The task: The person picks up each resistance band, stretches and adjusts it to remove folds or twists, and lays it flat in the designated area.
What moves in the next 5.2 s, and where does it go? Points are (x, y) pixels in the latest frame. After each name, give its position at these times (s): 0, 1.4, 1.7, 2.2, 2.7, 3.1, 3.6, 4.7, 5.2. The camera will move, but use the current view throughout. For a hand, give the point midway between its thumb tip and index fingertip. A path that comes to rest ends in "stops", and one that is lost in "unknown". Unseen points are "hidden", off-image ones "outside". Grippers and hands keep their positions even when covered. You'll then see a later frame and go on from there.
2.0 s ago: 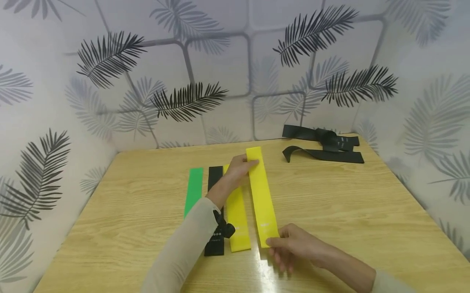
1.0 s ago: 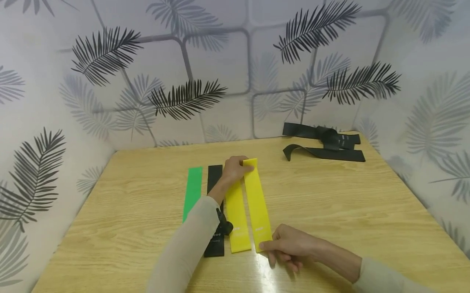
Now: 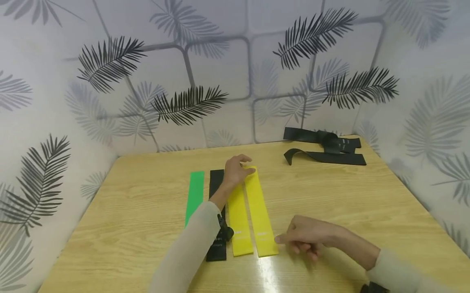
black resistance band: (325, 157) (322, 165) (319, 167) (312, 164) (308, 176) (305, 184) (306, 185) (298, 170) (293, 170)
left hand: (253, 164) (275, 167) (278, 166) (282, 172) (282, 190) (279, 201) (274, 208) (269, 191) (265, 194)
right hand: (284, 236) (290, 159) (292, 168) (292, 167) unknown

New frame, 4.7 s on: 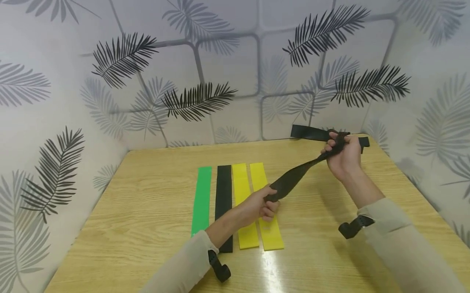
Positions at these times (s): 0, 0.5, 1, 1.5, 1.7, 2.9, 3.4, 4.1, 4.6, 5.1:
black resistance band: (305, 168) (300, 167) (299, 169) (302, 175) (297, 183) (288, 202) (287, 202) (287, 206) stops
left hand: (276, 187) (272, 191) (254, 166) (260, 146) (264, 144) (272, 161) (271, 161) (279, 164) (287, 179) (287, 179)
right hand: (330, 136) (323, 133) (338, 156) (327, 195) (320, 207) (302, 240) (303, 241) (327, 167) (326, 151) (322, 154)

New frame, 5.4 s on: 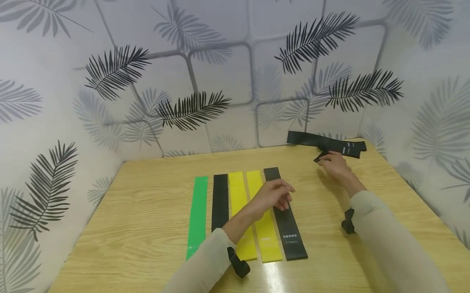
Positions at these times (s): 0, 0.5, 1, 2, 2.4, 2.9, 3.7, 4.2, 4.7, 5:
black resistance band: (330, 146) (330, 140) (339, 135) (320, 153) (309, 159) (309, 173) (317, 183) (314, 187) (309, 187) (307, 196)
left hand: (289, 186) (288, 187) (290, 187) (302, 170) (309, 164) (312, 160) (317, 181) (315, 203) (316, 223) (316, 239)
right hand: (314, 158) (332, 146) (341, 129) (334, 127) (318, 140) (307, 140) (313, 136) (310, 136) (300, 140) (293, 152)

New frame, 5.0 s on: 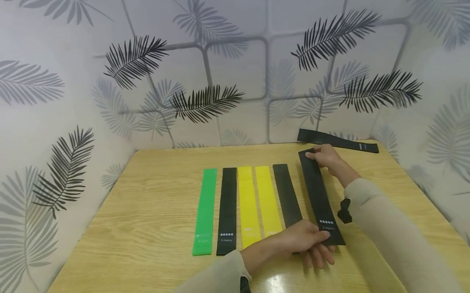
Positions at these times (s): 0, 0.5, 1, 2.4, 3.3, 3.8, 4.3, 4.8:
black resistance band: (316, 194) (311, 200) (310, 200) (306, 186) (313, 203) stops
black resistance band: (338, 142) (338, 142) (338, 142) (338, 142) (328, 139) (343, 137) (352, 140) (328, 147)
left hand: (324, 236) (320, 242) (321, 244) (316, 239) (313, 240) (316, 225) (311, 161) (322, 134)
right hand: (303, 150) (298, 160) (296, 164) (295, 146) (326, 131) (344, 113) (348, 104) (332, 110)

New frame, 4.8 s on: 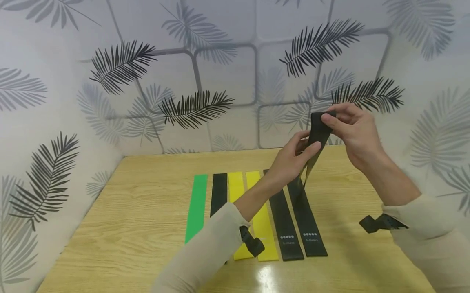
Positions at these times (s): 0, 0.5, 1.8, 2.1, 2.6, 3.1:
black resistance band: (314, 153) (317, 167) (335, 181) (333, 190) (328, 203) (322, 207)
left hand: (310, 139) (319, 145) (329, 214) (330, 230) (331, 245) (327, 248)
right hand: (318, 116) (316, 121) (333, 134) (327, 144) (315, 161) (306, 167)

